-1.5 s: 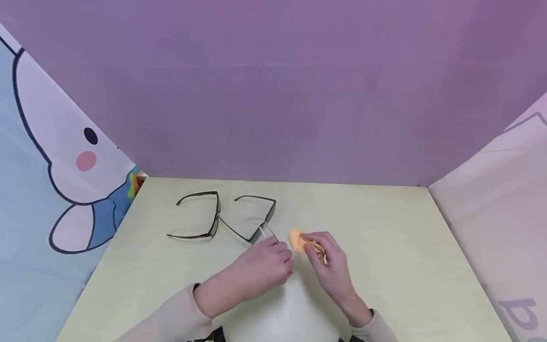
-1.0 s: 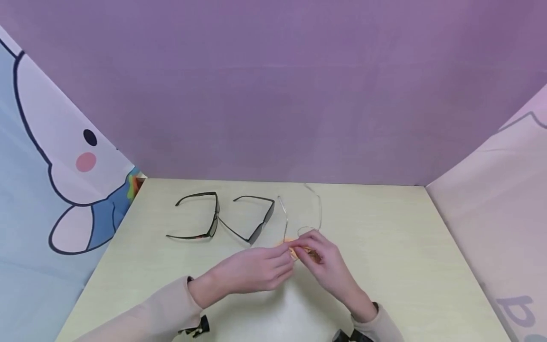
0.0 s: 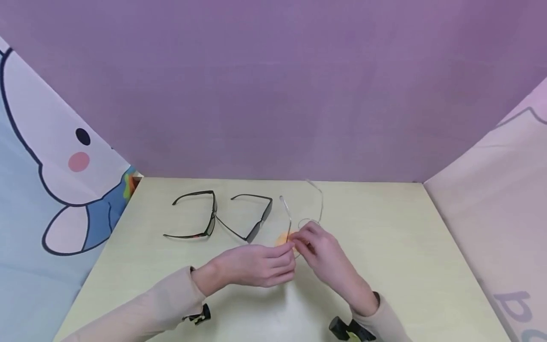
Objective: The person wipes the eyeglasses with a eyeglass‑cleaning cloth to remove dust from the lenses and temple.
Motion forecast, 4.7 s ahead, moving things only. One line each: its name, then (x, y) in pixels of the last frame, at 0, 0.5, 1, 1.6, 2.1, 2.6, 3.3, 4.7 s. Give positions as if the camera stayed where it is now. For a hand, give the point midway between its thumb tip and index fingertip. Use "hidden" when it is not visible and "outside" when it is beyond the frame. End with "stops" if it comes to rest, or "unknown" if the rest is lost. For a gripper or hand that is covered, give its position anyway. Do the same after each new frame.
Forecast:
orange cleaning cloth: (286, 241) (293, 239) (293, 237) (292, 238) (287, 241) (285, 244) (285, 239) (299, 233)
right hand: (290, 244) (292, 242) (292, 242) (289, 245) (288, 248) (288, 252) (286, 248) (302, 238)

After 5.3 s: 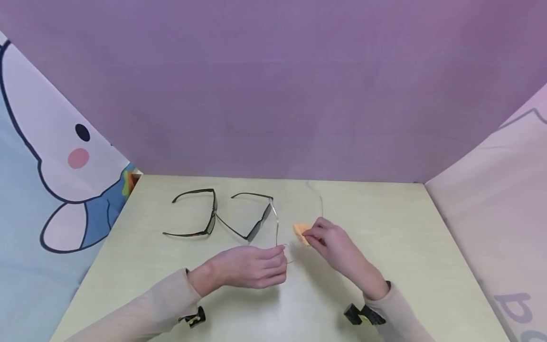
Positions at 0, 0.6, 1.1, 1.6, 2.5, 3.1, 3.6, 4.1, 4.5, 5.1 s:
thin wire-frame eyeglasses: (295, 238) (293, 238) (292, 236) (292, 238) (292, 243) (291, 245) (292, 236) (295, 221) (299, 212) (278, 219)
orange cleaning cloth: (303, 233) (304, 232) (305, 230) (300, 232) (298, 235) (297, 239) (304, 217) (311, 234) (304, 238) (297, 234)
left hand: (277, 266) (277, 263) (279, 264) (280, 265) (279, 272) (279, 272) (280, 256) (280, 225) (276, 222) (277, 218)
right hand: (305, 239) (307, 237) (307, 236) (302, 239) (301, 241) (300, 243) (307, 221) (315, 235) (307, 240) (302, 237)

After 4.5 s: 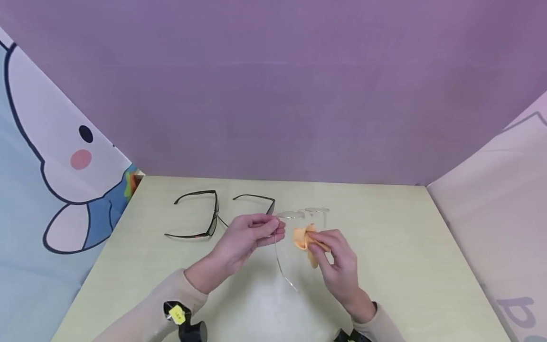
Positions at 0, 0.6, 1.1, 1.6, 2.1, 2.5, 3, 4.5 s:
thin wire-frame eyeglasses: (302, 214) (280, 221) (275, 215) (263, 204) (265, 204) (269, 204) (271, 205) (249, 194)
orange cleaning cloth: (307, 240) (299, 236) (287, 239) (301, 225) (305, 225) (295, 228) (291, 227) (309, 214)
left hand: (278, 224) (279, 220) (278, 219) (270, 217) (270, 219) (271, 220) (272, 220) (251, 213)
right hand: (310, 242) (304, 240) (292, 243) (296, 229) (301, 231) (297, 232) (293, 232) (309, 215)

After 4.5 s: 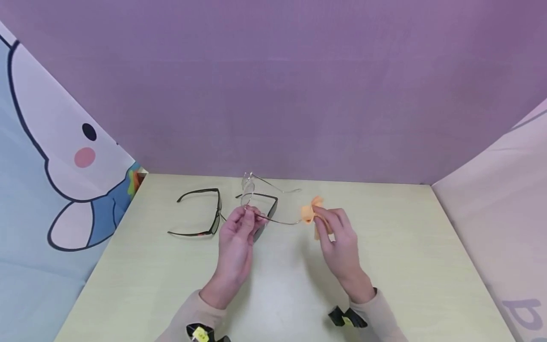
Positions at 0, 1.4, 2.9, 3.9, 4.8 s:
thin wire-frame eyeglasses: (252, 193) (295, 225) (289, 223) (292, 233) (291, 224)
orange cleaning cloth: (313, 213) (292, 218) (286, 246) (288, 242) (295, 238)
left hand: (254, 211) (285, 249) (280, 247) (287, 262) (279, 253)
right hand: (312, 215) (298, 221) (289, 247) (291, 243) (299, 239)

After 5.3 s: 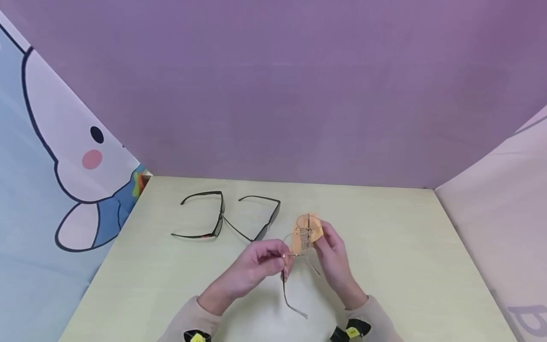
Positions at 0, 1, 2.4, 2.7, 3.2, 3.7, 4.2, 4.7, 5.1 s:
thin wire-frame eyeglasses: (301, 237) (300, 231) (305, 229) (311, 234) (314, 229) (332, 227) (326, 230) (320, 229) (319, 229)
orange cleaning cloth: (306, 233) (303, 230) (303, 267) (311, 262) (330, 259) (357, 253) (357, 256) (350, 258) (346, 260)
left hand: (286, 265) (288, 263) (297, 265) (302, 268) (306, 266) (315, 255) (307, 248) (298, 245) (297, 244)
right hand: (310, 226) (304, 228) (299, 253) (308, 254) (328, 250) (358, 244) (360, 247) (352, 249) (347, 250)

